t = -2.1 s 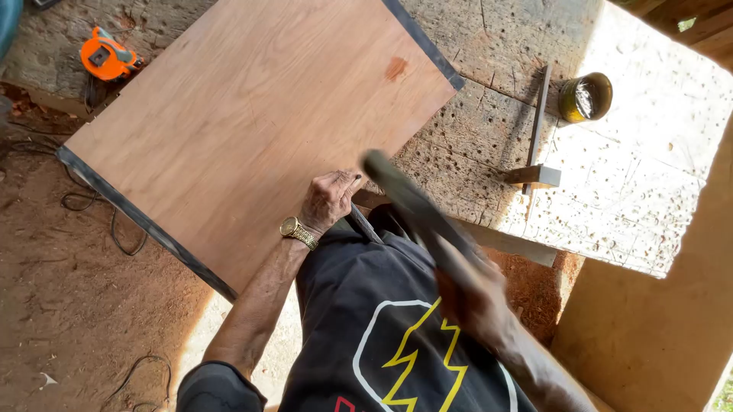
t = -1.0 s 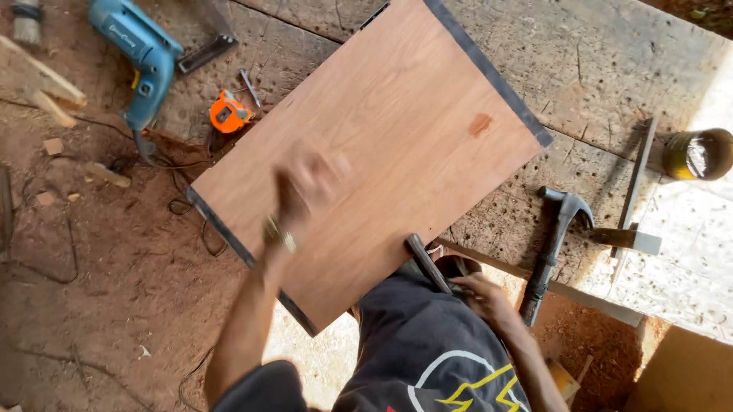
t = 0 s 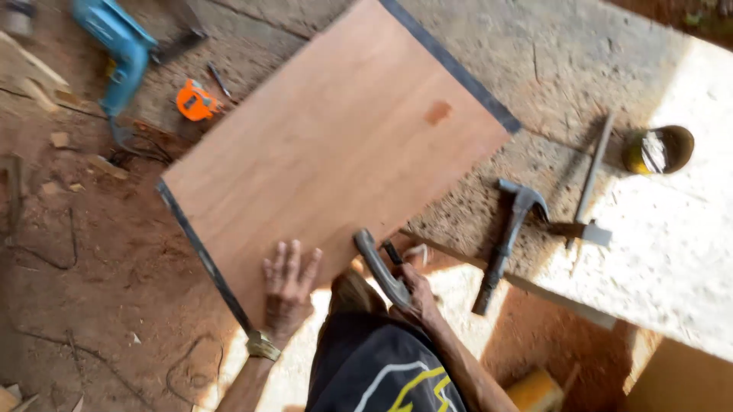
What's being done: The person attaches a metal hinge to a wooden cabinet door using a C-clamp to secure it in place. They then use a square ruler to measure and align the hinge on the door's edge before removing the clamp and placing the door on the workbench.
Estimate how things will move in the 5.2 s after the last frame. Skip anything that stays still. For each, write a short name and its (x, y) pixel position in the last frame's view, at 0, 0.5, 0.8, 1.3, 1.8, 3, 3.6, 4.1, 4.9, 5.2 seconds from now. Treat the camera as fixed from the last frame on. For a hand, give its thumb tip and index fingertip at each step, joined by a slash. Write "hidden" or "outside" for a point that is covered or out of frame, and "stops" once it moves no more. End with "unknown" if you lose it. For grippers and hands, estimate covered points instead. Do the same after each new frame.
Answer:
wooden cabinet door: (338, 158) (366, 163) (124, 281) outside outside outside outside outside outside outside
metal C-clamp: (384, 270) (368, 287) (256, 330) (96, 158) outside outside outside (23, 113) outside outside
left hand: (301, 285)/(317, 253) (268, 313)/(278, 256) (203, 309)/(202, 255) (86, 266)/(88, 201) (97, 229)/(67, 166) (63, 95)/(60, 56) (85, 89)/(86, 57) (60, 72)/(63, 45) (68, 73)/(64, 51) (72, 71)/(56, 46)
right hand: (393, 297)/(394, 277) (374, 335)/(390, 322) (320, 350)/(333, 297) (124, 152)/(125, 118) (134, 145)/(132, 129) (510, 198)/(500, 206) (508, 171)/(502, 187) (550, 197)/(539, 197) (484, 185)/(454, 208) (435, 200)/(468, 193)

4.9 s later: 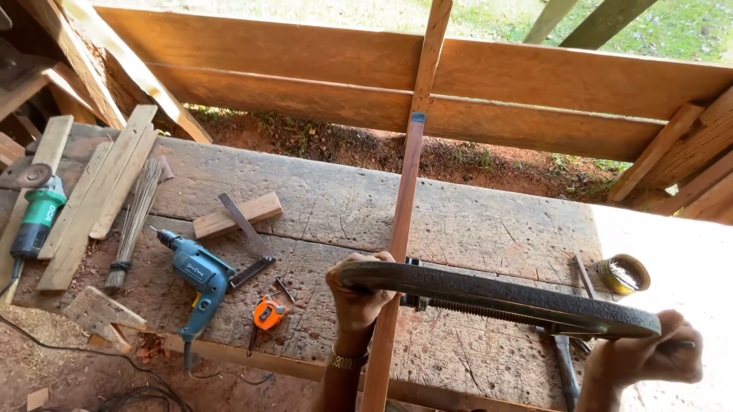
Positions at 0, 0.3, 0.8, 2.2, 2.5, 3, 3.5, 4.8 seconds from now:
wooden cabinet door: (397, 257) (398, 256) (399, 256) (406, 263) (405, 259) (421, 267) (448, 287) (416, 311)
metal C-clamp: (498, 298) (501, 295) (500, 292) (506, 333) hidden hidden hidden outside
left hand: (397, 281)/(386, 267) (401, 279)/(390, 264) (404, 274)/(390, 259) (406, 293)/(389, 286) (456, 324)/(408, 232) (409, 303)/(416, 237) (420, 308)/(432, 245) (384, 297)/(367, 250)
right hand: (672, 316)/(649, 342) (654, 332)/(664, 324) (657, 334)/(614, 335) (595, 370)/(587, 334) unknown

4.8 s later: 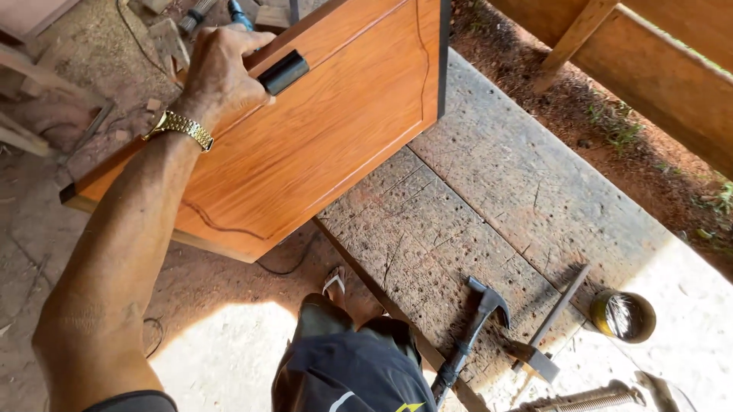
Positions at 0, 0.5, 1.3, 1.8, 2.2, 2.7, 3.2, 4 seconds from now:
wooden cabinet door: (304, 132) (302, 133) (270, 130) (204, 149) (247, 138) (274, 131) (273, 136) (278, 227)
left hand: (276, 97)/(271, 42) (253, 118)/(247, 76) (181, 182)/(143, 161) (159, 188)/(117, 163) (151, 159)/(109, 136) (159, 159)/(112, 137) (143, 173)/(112, 143) (89, 399)/(140, 338)

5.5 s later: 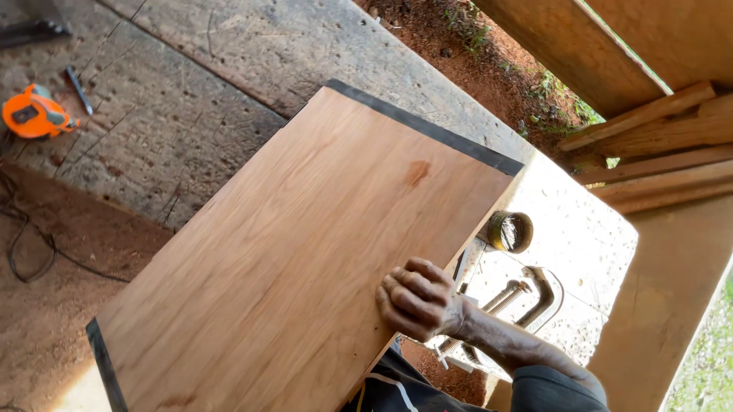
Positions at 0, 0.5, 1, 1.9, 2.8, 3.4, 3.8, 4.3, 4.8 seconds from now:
wooden cabinet door: (292, 269) (300, 263) (312, 272) (258, 294) (70, 301) (54, 282) (40, 264) (53, 255) (56, 252)
right hand: (376, 291)/(381, 290) (384, 288)/(382, 285) (383, 284)/(380, 284) (370, 279)/(371, 272) (115, 181)/(155, 117) (104, 185)/(86, 73) (106, 184)/(72, 71) (105, 166)/(65, 74) (114, 154)/(66, 71)

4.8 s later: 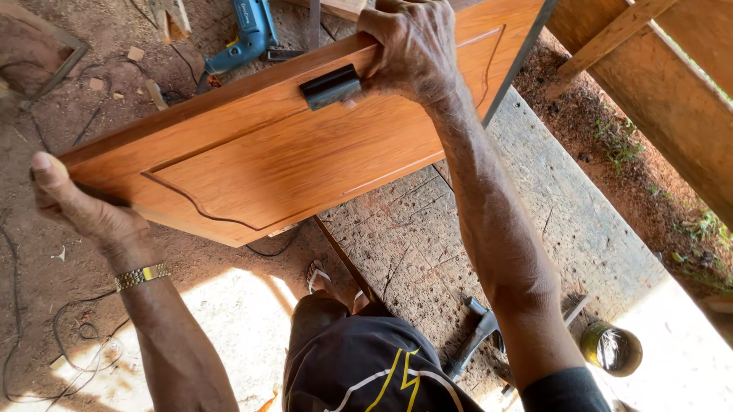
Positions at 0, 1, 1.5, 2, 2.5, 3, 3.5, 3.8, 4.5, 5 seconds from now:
left hand: (51, 163)/(46, 173) (68, 174)/(65, 183) (69, 166)/(59, 176) (55, 165)/(63, 174) (55, 167)/(63, 180) (52, 170)/(62, 182) (53, 177)/(65, 187) (53, 178)/(63, 191) (57, 183)/(68, 192) (59, 185)/(70, 195)
right hand: (361, 90)/(370, 38) (360, 95)/(378, 38) (349, 101)/(373, 38) (354, 90)/(371, 33) (359, 94)/(373, 36) (366, 91)/(374, 40) (363, 99)/(370, 37) stops

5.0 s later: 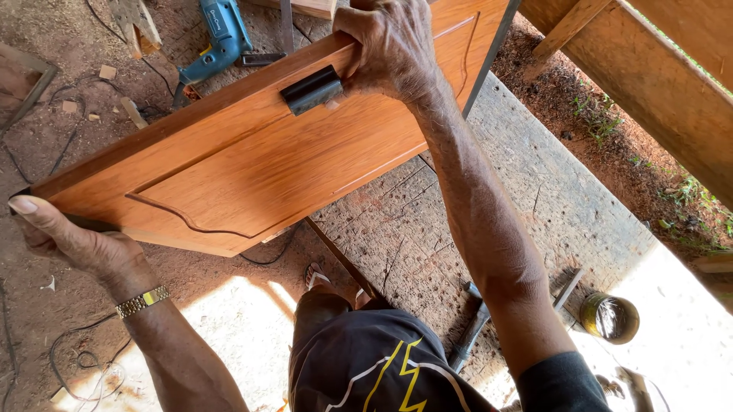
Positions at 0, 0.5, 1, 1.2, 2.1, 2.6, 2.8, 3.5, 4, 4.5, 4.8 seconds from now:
wooden cabinet door: (298, 143) (298, 146) (303, 156) (313, 166) (262, 138) (386, 132) (394, 143) (394, 153) (398, 183) (386, 163) (440, 138)
metal try square: (286, 30) (286, 30) (286, 30) (286, 30) (286, 30) (286, 30) (286, 30) (286, 30) (294, 36) (310, 36) (409, 153)
left hand: (34, 210)/(47, 220) (36, 210)/(56, 224) (72, 231)/(84, 233) (142, 258)/(163, 263) (122, 105)/(137, 128) (471, 29)/(461, 41) (488, 79)/(475, 70) (459, 119)/(445, 96) (307, 66)/(296, 44) (308, 65)/(309, 45) (410, 214)/(415, 180)
right hand: (335, 100)/(346, 40) (336, 101)/(351, 41) (351, 80)/(358, 51) (359, 88)/(367, 73) (393, 140)/(437, 148) (452, 269)/(428, 299) (431, 271)/(413, 292) (398, 258)/(405, 291) (397, 294)/(406, 321) (395, 294)/(403, 320) (423, 266)/(444, 266)

